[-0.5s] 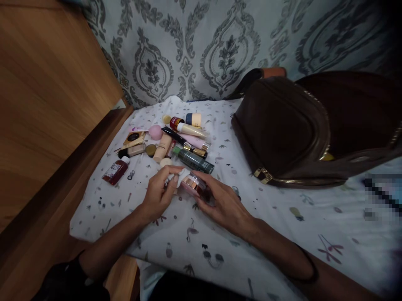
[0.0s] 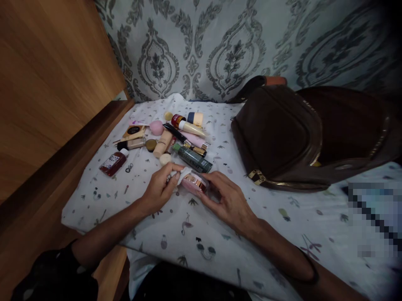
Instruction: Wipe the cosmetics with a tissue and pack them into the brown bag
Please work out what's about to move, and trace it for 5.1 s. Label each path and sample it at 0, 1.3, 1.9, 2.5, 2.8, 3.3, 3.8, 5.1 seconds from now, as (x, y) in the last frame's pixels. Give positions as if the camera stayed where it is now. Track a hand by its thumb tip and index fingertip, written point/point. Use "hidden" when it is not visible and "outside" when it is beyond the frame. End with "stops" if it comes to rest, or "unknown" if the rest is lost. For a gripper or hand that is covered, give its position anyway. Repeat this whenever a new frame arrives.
round pink powder jar with rose-gold rim: (195, 184) (203, 195) (204, 195) (204, 193) (207, 196) (218, 198) (226, 198) (231, 202)
white tissue: (180, 175) (193, 181) (190, 182) (187, 179) (197, 184) (191, 194) (214, 191) (213, 195)
left hand: (179, 174)/(185, 172) (186, 182)/(195, 176) (185, 181)/(198, 175) (187, 190)/(199, 174) (197, 189)/(204, 185) (195, 195)/(197, 196) (210, 201)/(217, 201) (211, 202)/(215, 205)
right hand: (198, 189)/(196, 177) (198, 198)/(208, 188) (206, 201)/(203, 184) (206, 202)/(204, 183) (207, 200)/(204, 185) (214, 205)/(210, 191) (214, 204)/(211, 186) (224, 208)/(217, 187)

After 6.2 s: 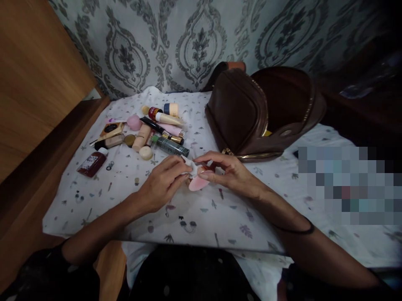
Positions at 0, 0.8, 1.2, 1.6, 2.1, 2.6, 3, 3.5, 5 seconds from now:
round pink powder jar with rose-gold rim: (201, 178) (195, 176) (198, 172) (197, 172) (196, 171) (192, 173) (195, 178) (200, 178) (200, 165)
white tissue: (190, 169) (179, 170) (179, 170) (178, 176) (175, 177) (172, 171) (186, 167) (203, 168) (181, 175)
left hand: (187, 174)/(193, 173) (179, 171)/(184, 170) (181, 172)/(184, 172) (181, 176)/(182, 176) (181, 176)/(180, 178) (177, 171)/(176, 172) (185, 173)/(191, 174) (196, 174)/(211, 175) (188, 172)/(182, 182)
right hand: (199, 174)/(194, 163) (197, 166)/(188, 158) (198, 167)/(192, 159) (196, 184)/(190, 159) (192, 189)/(189, 163) (192, 189)/(187, 158) (185, 199)/(189, 167) (194, 196)/(187, 162) (200, 187)/(192, 152)

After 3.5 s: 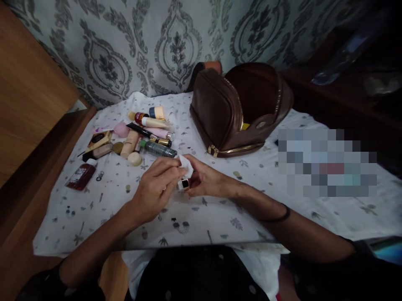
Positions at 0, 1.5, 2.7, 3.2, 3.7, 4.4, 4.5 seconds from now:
round pink powder jar with rose-gold rim: (187, 178) (185, 165) (185, 160) (185, 171) (183, 170) (184, 160) (184, 162)
white tissue: (185, 168) (167, 177) (173, 174) (158, 179) (161, 176) (166, 187) (161, 196)
left hand: (179, 175)/(193, 174) (173, 174)/(168, 185) (170, 182)/(184, 186) (162, 169)/(168, 169) (163, 171)/(168, 170) (176, 179)/(173, 170) (175, 180)/(172, 173)
right hand: (182, 197)/(174, 163) (185, 187)/(177, 154) (187, 175)/(181, 159) (197, 180)/(182, 174) (177, 185)/(172, 164) (179, 181)/(179, 154) (177, 182)/(179, 152)

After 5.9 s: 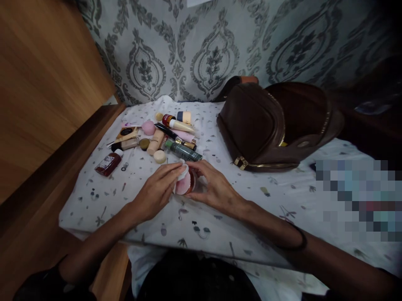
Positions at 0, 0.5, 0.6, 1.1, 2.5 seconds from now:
round pink powder jar with rose-gold rim: (185, 181) (183, 178) (183, 178) (184, 184) (199, 180)
white tissue: (180, 175) (171, 195) (175, 196) (179, 181) (193, 176)
left hand: (175, 181)/(189, 169) (171, 193)/(176, 191) (173, 197)/(181, 193) (176, 178)/(185, 171) (180, 179)/(195, 173)
right hand: (185, 193)/(183, 165) (181, 191)/(185, 170) (182, 190)/(184, 171) (181, 194)/(180, 174) (186, 185)/(197, 186)

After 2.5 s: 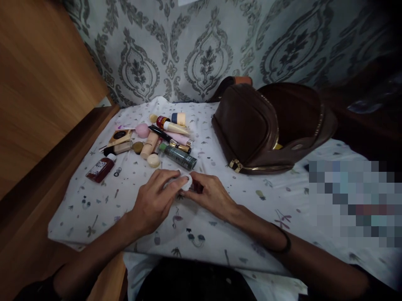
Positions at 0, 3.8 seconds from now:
round pink powder jar with rose-gold rim: (193, 185) (268, 133)
right hand: (179, 190)/(191, 192) (277, 151)/(267, 128)

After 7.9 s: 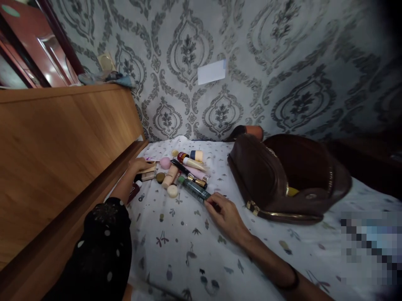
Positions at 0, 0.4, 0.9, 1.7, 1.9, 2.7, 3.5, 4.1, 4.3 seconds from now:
white tissue: hidden hidden hidden (174, 203) (176, 202) (194, 204) (199, 216) (203, 227) (201, 227)
square gold compact with black round center: (147, 167) (151, 155) (187, 206) (188, 217) (188, 216) (190, 217) (193, 219) (191, 214) (190, 213)
left hand: (156, 164)/(145, 165) (158, 159)/(148, 159) (185, 218)/(191, 198) (179, 201)/(180, 201) (179, 201)/(182, 202) (193, 202)/(197, 207) (198, 210)/(203, 217) (194, 226)/(204, 238) (194, 232)/(201, 241)
right hand: (206, 201)/(208, 209) (210, 204)/(203, 199) (198, 223)/(198, 193) (195, 238)/(193, 194) (194, 237)/(195, 191) (194, 240)/(199, 187) (193, 239)/(200, 186) (194, 235)/(198, 188) (194, 234)/(197, 189)

